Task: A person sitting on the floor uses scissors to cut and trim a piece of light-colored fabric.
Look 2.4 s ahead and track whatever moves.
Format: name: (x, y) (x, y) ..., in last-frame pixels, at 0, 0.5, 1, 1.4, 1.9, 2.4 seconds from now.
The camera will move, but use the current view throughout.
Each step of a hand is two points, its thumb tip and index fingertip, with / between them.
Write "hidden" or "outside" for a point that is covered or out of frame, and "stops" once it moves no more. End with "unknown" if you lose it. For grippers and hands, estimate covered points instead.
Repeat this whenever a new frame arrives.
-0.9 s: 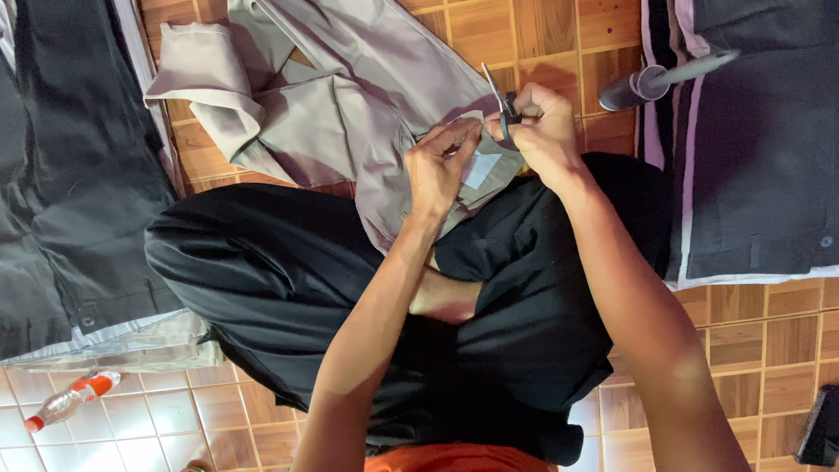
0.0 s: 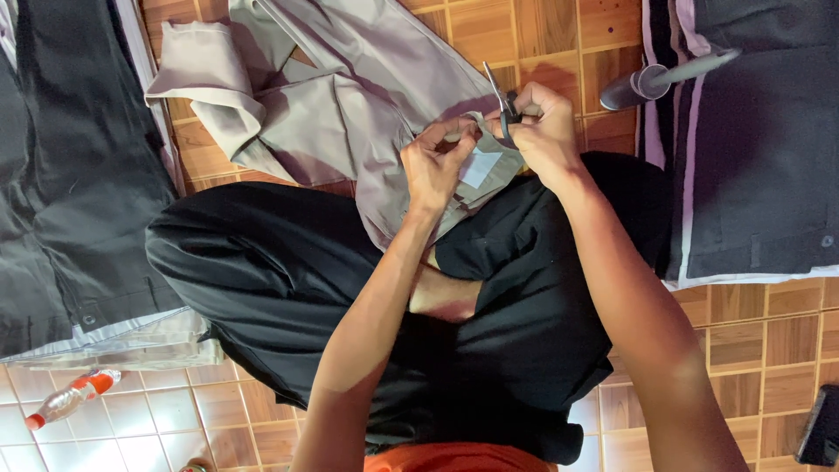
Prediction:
black-handled scissors: (503, 108) (505, 160) (503, 151) (504, 148) (526, 114) (515, 93)
left hand: (472, 138)/(468, 124) (471, 130)/(467, 121) (473, 129)/(468, 120) (475, 127)/(470, 120) (459, 124)/(459, 118) (454, 128)/(457, 120)
right hand: (494, 128)/(515, 120) (492, 185)/(531, 195) (485, 165)/(523, 182) (486, 162)/(523, 181) (500, 136)/(526, 143) (502, 119)/(520, 102)

